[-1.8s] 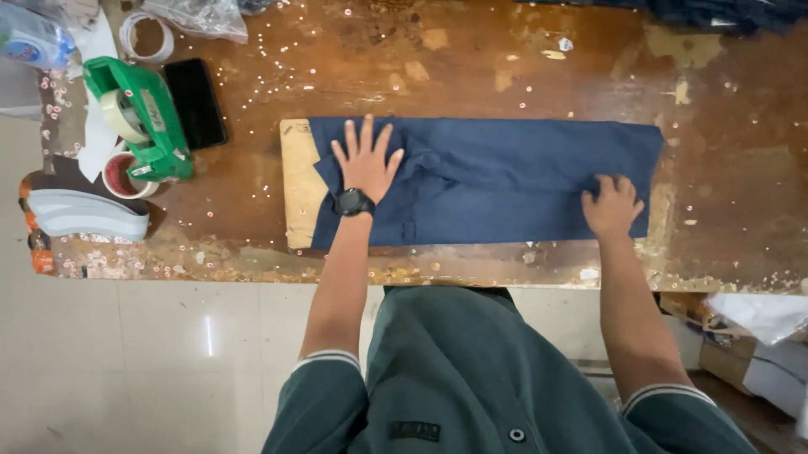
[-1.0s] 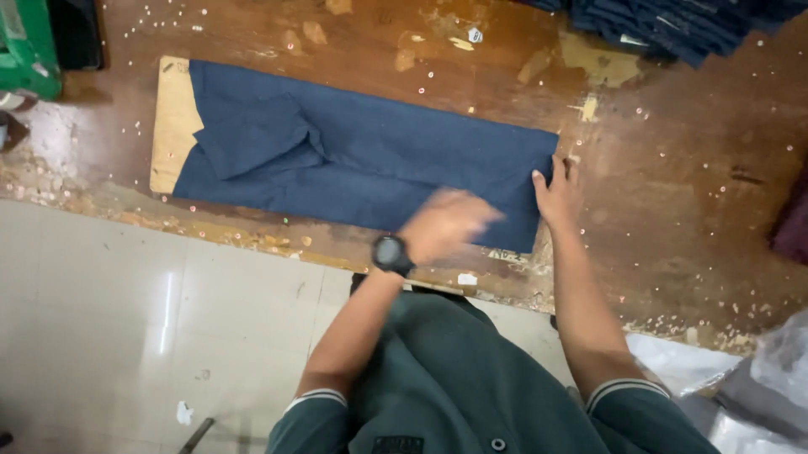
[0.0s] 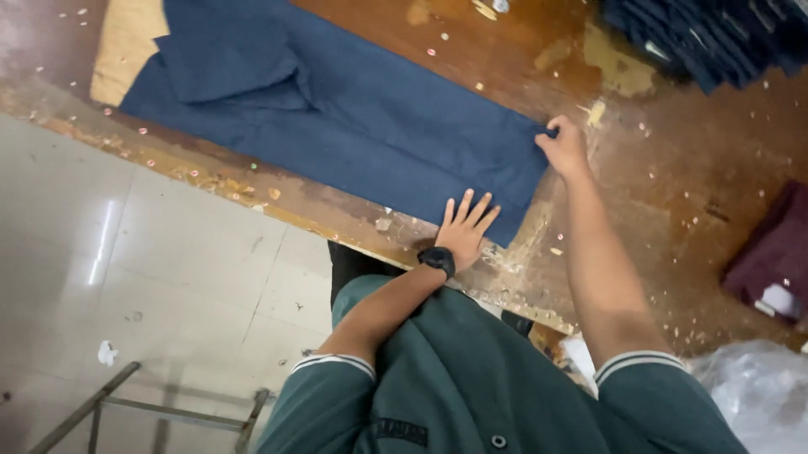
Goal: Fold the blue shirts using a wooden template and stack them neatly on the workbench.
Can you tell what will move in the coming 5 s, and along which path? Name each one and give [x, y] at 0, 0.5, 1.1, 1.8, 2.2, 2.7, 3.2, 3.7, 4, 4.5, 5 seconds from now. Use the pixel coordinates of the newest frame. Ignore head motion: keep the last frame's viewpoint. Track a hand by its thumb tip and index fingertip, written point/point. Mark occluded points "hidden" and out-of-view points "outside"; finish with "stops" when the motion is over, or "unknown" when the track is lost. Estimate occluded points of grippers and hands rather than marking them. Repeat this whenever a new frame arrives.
navy blue shirt with patterned stripe: [341, 120] [284, 112] [193, 93] outside [39, 21] [90, 60] [180, 81] [141, 77] [146, 80] [158, 79] [139, 74]
square wooden folding board: [126, 50] [126, 50] [126, 50] [126, 50] [114, 18] [278, 142] [308, 151] [290, 159] [294, 159] stops
left hand: [482, 240]/[498, 208] [369, 194]/[358, 192] [377, 197]/[382, 173] [81, 84]/[103, 84] [107, 98]/[102, 106] [195, 186]/[184, 162] [201, 155]/[198, 154] [178, 157]/[178, 148] [178, 157]/[179, 147] [184, 162]/[183, 150] [191, 159]/[191, 157]
right hand: [538, 139]/[546, 129] [426, 117]/[415, 99] [401, 140]/[396, 128] outside outside [302, 71]/[268, 50] [319, 69]/[324, 74] [324, 106]/[311, 99] [318, 79]/[328, 75] [322, 90]/[332, 85] [322, 91]/[329, 90]

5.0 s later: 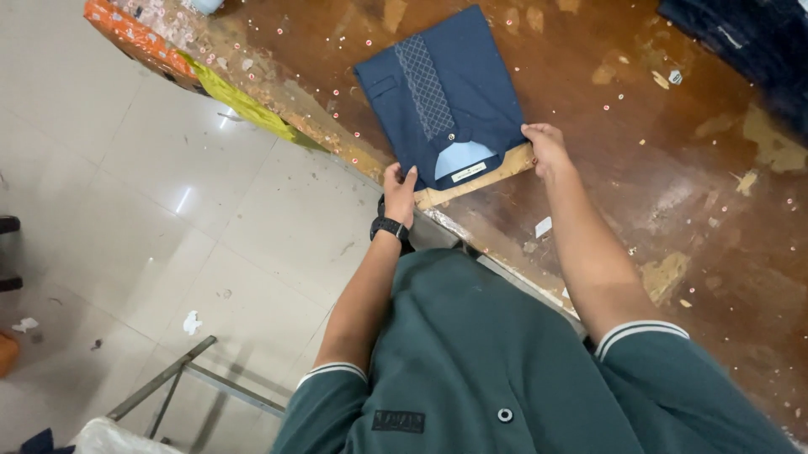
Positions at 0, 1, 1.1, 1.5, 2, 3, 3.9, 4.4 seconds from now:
navy blue shirt with patterned stripe: [439, 98] [451, 117] [451, 119] [438, 110] [432, 167] outside outside outside
square wooden folding board: [477, 182] [545, 246] [578, 246] [622, 173] stops
left hand: [415, 166]/[408, 164] [414, 94]/[414, 76] [416, 102]/[414, 89] [408, 145]/[394, 124] [410, 165]/[401, 153] outside outside [518, 56]/[528, 29]
right hand: [522, 128]/[524, 129] [587, 297]/[586, 298] [612, 303]/[614, 305] [538, 100]/[557, 88] [510, 171]/[517, 170] outside outside [522, 81]/[538, 50]

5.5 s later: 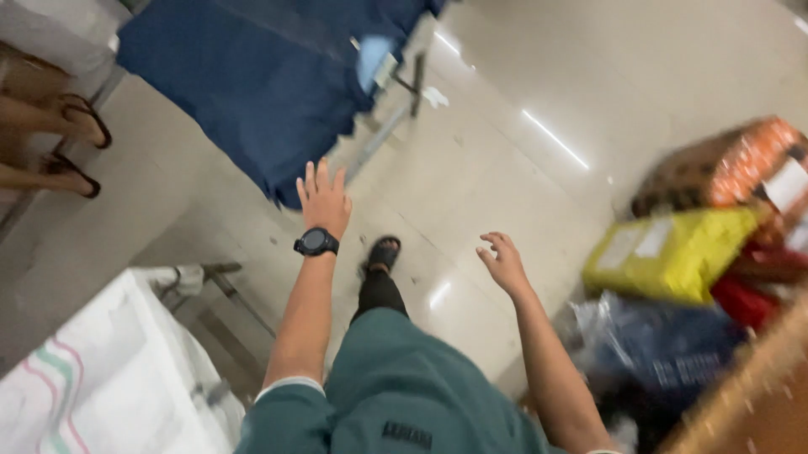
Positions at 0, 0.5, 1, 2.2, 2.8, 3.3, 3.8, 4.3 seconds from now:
navy blue shirt with patterned stripe: [259, 69] outside [408, 80] outside outside outside outside outside
left hand: [342, 198]/[339, 172] [384, 85]/[395, 85] [423, 165]/[444, 159] outside [796, 430]/outside outside outside outside
right hand: [478, 248]/[481, 236] [575, 8]/[587, 2] [543, 247]/[547, 233] outside outside outside outside outside

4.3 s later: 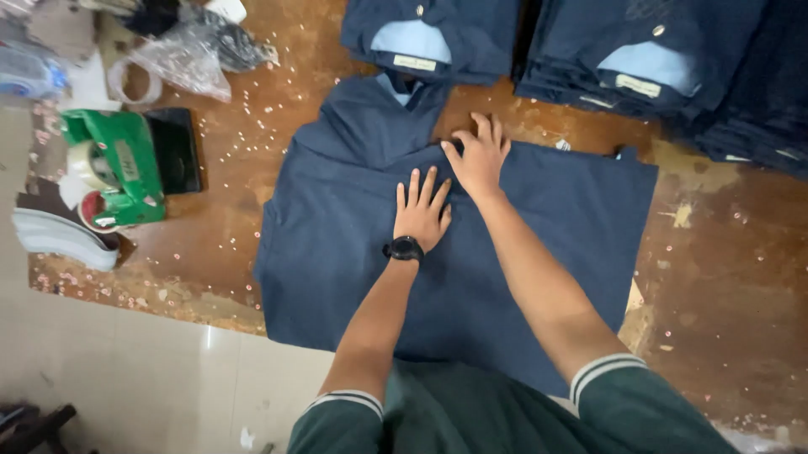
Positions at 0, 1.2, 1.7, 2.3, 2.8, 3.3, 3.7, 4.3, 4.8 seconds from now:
navy blue shirt with patterned stripe: [454, 246] [438, 204] [438, 204] [438, 204] [438, 204] [438, 204] [489, 223] [477, 221] [488, 208]
square wooden folding board: [635, 298] [635, 298] [675, 283] [504, 287] [303, 257] [308, 241] stops
left hand: [448, 208]/[449, 180] [491, 330]/[499, 312] [500, 343]/[515, 321] [273, 347]/[264, 331] [223, 300]/[218, 282] [211, 324]/[215, 315] [306, 365]/[307, 349] [275, 315]/[268, 298] [361, 318]/[366, 300]
right hand: [447, 145]/[457, 140] [659, 307]/[683, 307] [731, 311]/[751, 308] [620, 322]/[600, 302] [379, 246]/[395, 235] [525, 418]/[523, 415] [502, 412]/[487, 381] [591, 413]/[591, 398] [513, 361]/[529, 355]

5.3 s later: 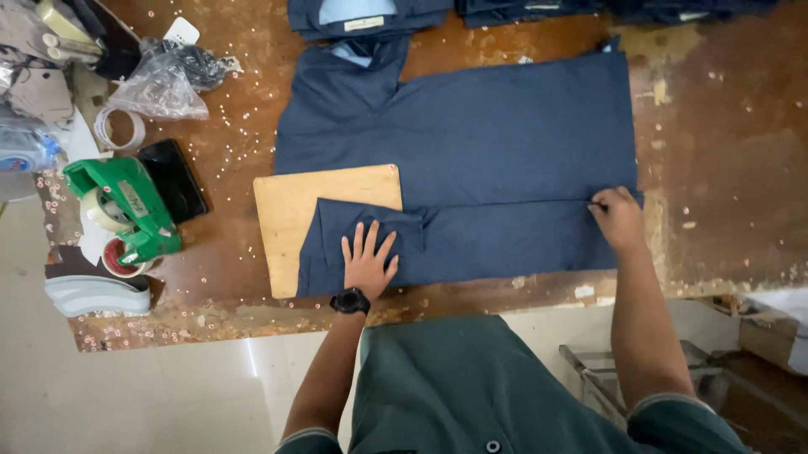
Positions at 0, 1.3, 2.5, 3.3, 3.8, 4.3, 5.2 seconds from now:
navy blue shirt with patterned stripe: [461, 170] [472, 202] [413, 194] [387, 196] [396, 192] [388, 176] [387, 174]
square wooden folding board: [303, 212] [303, 212] [303, 212] [303, 212] [303, 212] [303, 212] [255, 239]
left hand: [397, 256]/[395, 233] [324, 233]/[312, 220] [515, 209]/[500, 191] [549, 270]/[550, 277] [554, 296]/[521, 282] [413, 283]/[408, 269] [261, 331]/[253, 342]
right hand: [592, 207]/[598, 201] [596, 248]/[607, 223] [660, 163]/[660, 150] [544, 181]/[541, 165] [570, 225]/[547, 225] [384, 241]/[381, 231] [288, 208]/[271, 183]

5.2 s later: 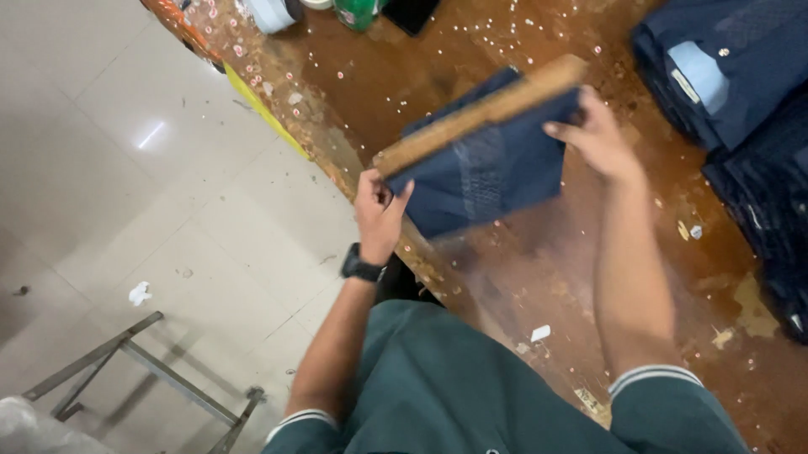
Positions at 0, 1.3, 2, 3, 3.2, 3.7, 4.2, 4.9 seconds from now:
navy blue shirt with patterned stripe: [486, 170] [487, 187] [490, 181] [580, 264] [585, 262] [643, 255] outside outside
square wooden folding board: [480, 116] [516, 291] [646, 311] stops
left hand: [405, 184]/[388, 183] [458, 230]/[467, 223] [445, 252]/[453, 241] [531, 240]/[523, 216] [532, 237]/[526, 216] [618, 238]/[633, 207] outside [631, 249]/[648, 232]
right hand: [543, 132]/[557, 101] [544, 343]/[544, 345] [549, 236]/[550, 233] [584, 314]/[584, 309] [604, 309]/[608, 305] [669, 278]/[666, 271] outside [649, 298]/[651, 291]

